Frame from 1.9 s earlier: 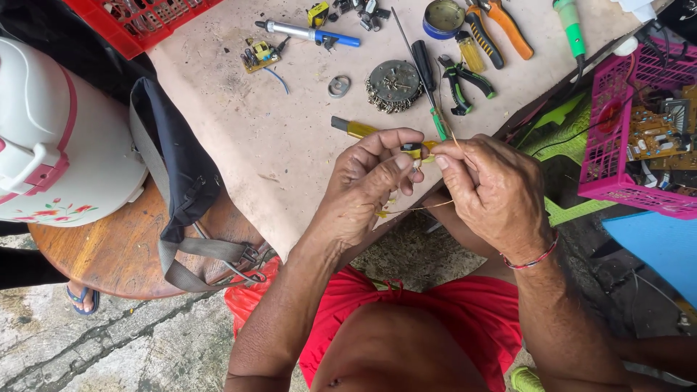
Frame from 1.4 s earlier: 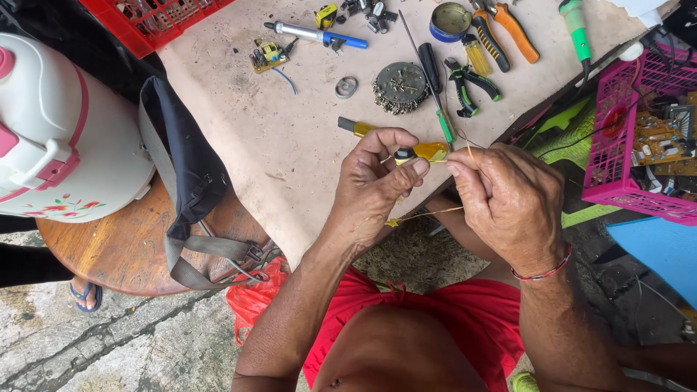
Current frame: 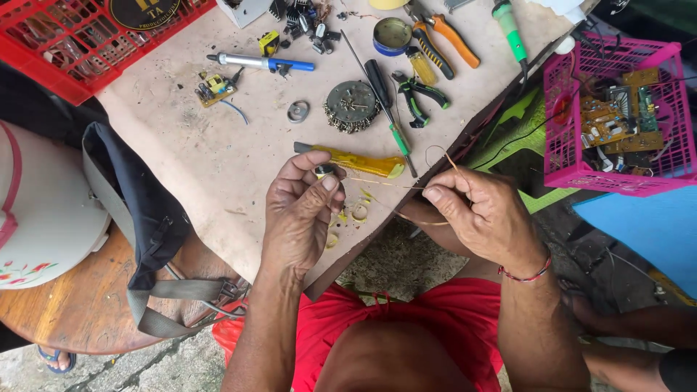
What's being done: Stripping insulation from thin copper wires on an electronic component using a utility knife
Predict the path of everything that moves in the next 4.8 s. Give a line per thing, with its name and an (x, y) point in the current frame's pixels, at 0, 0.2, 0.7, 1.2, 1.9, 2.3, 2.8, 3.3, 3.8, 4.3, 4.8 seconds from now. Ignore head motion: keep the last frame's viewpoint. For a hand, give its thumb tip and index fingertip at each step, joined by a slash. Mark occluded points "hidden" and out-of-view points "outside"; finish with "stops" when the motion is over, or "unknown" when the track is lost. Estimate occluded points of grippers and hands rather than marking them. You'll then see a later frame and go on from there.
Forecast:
small yellow and black transformer: (323, 173) (332, 173) (369, 187) (364, 191) (357, 187) (351, 182) (336, 185) (294, 174) (276, 154) stops
thin copper wire: (444, 163) (443, 163) (445, 182) (397, 171) (428, 154) (421, 151) (406, 168) (408, 175) (325, 112) (313, 81) (313, 81)
left hand: (331, 179)/(329, 158) (332, 178)/(337, 157) (384, 199)/(375, 174) (372, 199)/(368, 177) (348, 190)/(361, 169) (352, 190)/(355, 166) (337, 192)/(340, 172) (301, 179)/(287, 153) (278, 169)/(252, 144) (295, 228)/(280, 201) outside
right hand: (431, 181)/(425, 189) (457, 176)/(446, 186) (404, 185)/(409, 178) (393, 192)/(391, 193) (426, 161)/(428, 165) (417, 159)/(421, 164) (403, 174)/(409, 179) (405, 183)/(410, 180) (323, 128)/(318, 125) (323, 105)/(332, 48) (347, 200)/(340, 185)

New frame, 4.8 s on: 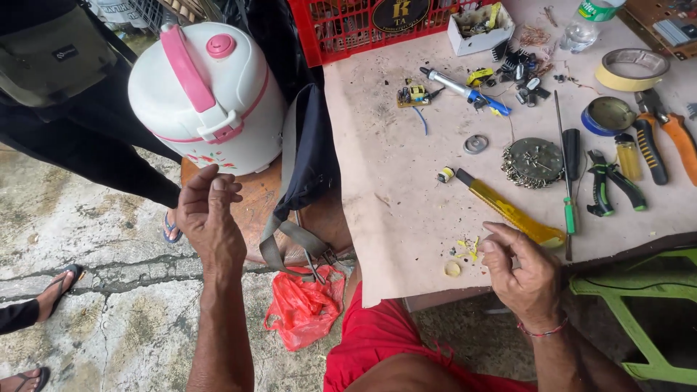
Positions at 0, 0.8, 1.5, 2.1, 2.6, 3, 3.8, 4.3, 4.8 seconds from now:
small pink numbered ticket: hidden (121, 191) (149, 206) (339, 169) hidden hidden hidden hidden hidden
left hand: (216, 180)/(213, 168) (63, 218)/(94, 169) (85, 218)/(102, 172) (273, 152)/(330, 113) (309, 115)/(348, 113) outside outside unknown
right hand: (489, 244)/(489, 227) (491, 238)/(488, 224) (484, 237)/(482, 223) (482, 234)/(481, 222) (479, 236)/(472, 223) (475, 242)/(471, 230) (477, 243)/(472, 233) (512, 254)/(517, 222) outside

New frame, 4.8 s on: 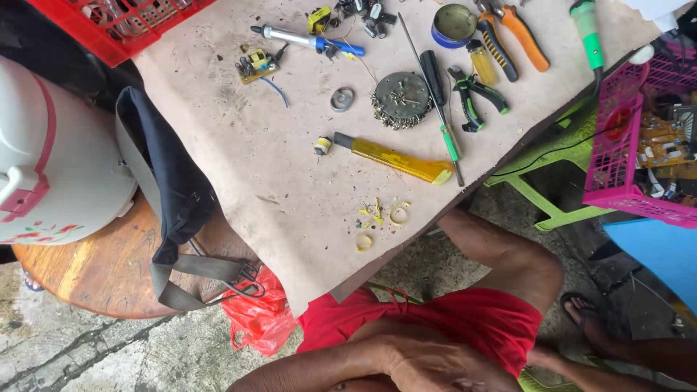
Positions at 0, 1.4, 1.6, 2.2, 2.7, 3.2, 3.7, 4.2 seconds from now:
small yellow and black transformer: (322, 145) (350, 186) (361, 198) (367, 212) (386, 213) (397, 220) (401, 223) (395, 234)
yellow utility knife: (394, 159) (386, 217) (389, 227) (391, 237) (416, 244) (420, 244) (416, 241) (426, 264)
left hand: (554, 388)/(526, 351) (339, 194)/(346, 162) (355, 209)/(354, 176) (369, 221)/(365, 199) (378, 221)/(380, 195) (391, 232)/(395, 207) (395, 234)/(395, 212) (393, 246)/(390, 220)
right hand: (580, 312)/(585, 260) (388, 229)/(374, 181) (388, 241)/(376, 188) (399, 240)/(381, 193) (414, 257)/(398, 199) (411, 255)/(404, 202) (420, 250)/(414, 203) (421, 276)/(407, 220)

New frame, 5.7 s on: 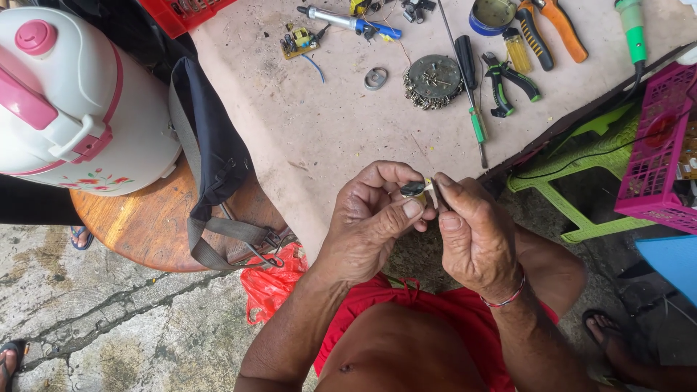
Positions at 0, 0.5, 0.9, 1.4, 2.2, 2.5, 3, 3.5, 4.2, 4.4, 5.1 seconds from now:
small yellow and black transformer: (414, 191) (408, 186) (411, 188) (408, 188) (389, 164) (399, 173) (401, 180) (400, 188) (406, 200) (401, 203) (417, 187)
yellow utility knife: (443, 204) (451, 204) (484, 176) (511, 180) (462, 198) (433, 209) (426, 205) (424, 208) (433, 208) (433, 213) (437, 201)
left hand: (420, 204)/(420, 178) (419, 195)/(419, 172) (405, 190)/(420, 167) (399, 193)/(414, 171) (389, 178)/(385, 153) (404, 191)/(392, 165) (401, 199)/(392, 181) (403, 204)/(391, 178) (411, 215)/(407, 186) (407, 213)/(408, 186) (425, 199)/(415, 171)
right hand: (453, 212)/(443, 176) (459, 212)/(452, 179) (488, 188)/(483, 154) (508, 195)/(517, 153) (459, 209)/(457, 162) (429, 223)/(430, 173) (423, 217)/(423, 171) (423, 222)/(422, 180) (438, 219)/(426, 193) (440, 222)/(428, 204) (442, 213)/(438, 183)

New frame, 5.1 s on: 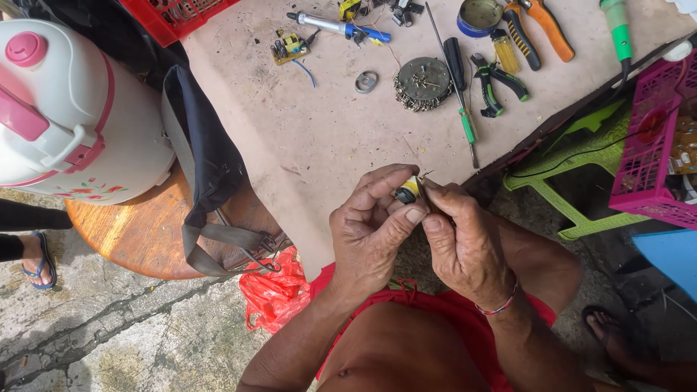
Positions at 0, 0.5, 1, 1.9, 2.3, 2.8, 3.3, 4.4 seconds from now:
small yellow and black transformer: (407, 191) (404, 192) (405, 197) (407, 190) (405, 197) (404, 188) (396, 179) (384, 172)
yellow utility knife: (428, 204) (429, 211) (430, 216) (441, 212) (464, 195) (476, 188) (470, 194) (501, 179)
left hand: (415, 203)/(405, 174) (411, 208)/(395, 185) (411, 213)/(398, 187) (423, 205)/(407, 177) (408, 208)/(408, 181) (413, 202)/(399, 158) (408, 187)/(400, 156) (383, 185)/(390, 155)
right hand: (433, 215)/(428, 186) (424, 226)/(423, 180) (427, 229)/(423, 188) (446, 220)/(436, 186) (468, 205)/(465, 175) (481, 199)/(480, 170) (475, 206)/(477, 176) (495, 195)/(507, 157)

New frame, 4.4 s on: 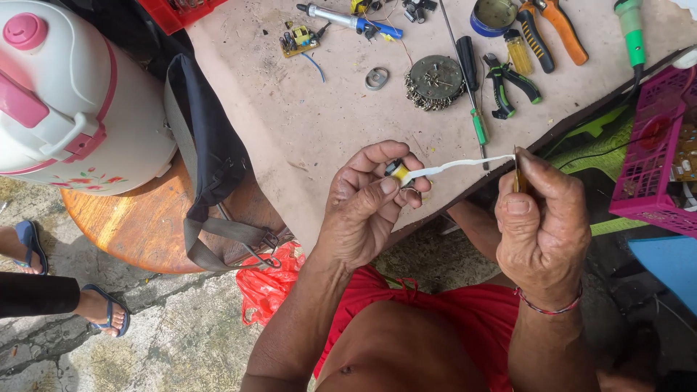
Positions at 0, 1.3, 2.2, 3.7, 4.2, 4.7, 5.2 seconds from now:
small yellow and black transformer: (399, 172) (401, 175) (417, 196) (427, 185) (421, 195) stops
yellow utility knife: (518, 182) (426, 206) (437, 219) (472, 216) (441, 219) (433, 211) (442, 216)
left hand: (398, 185)/(405, 154) (402, 192)/(395, 155) (407, 203)/(422, 180) (422, 194)/(430, 173) (421, 208)/(423, 183) (421, 202)/(422, 188) (422, 204)/(417, 185)
right hand: (512, 198)/(524, 160) (425, 221)/(422, 173) (436, 234)/(434, 186) (467, 232)/(466, 182) (433, 231)/(431, 182) (434, 225)/(432, 178) (445, 229)/(434, 190)

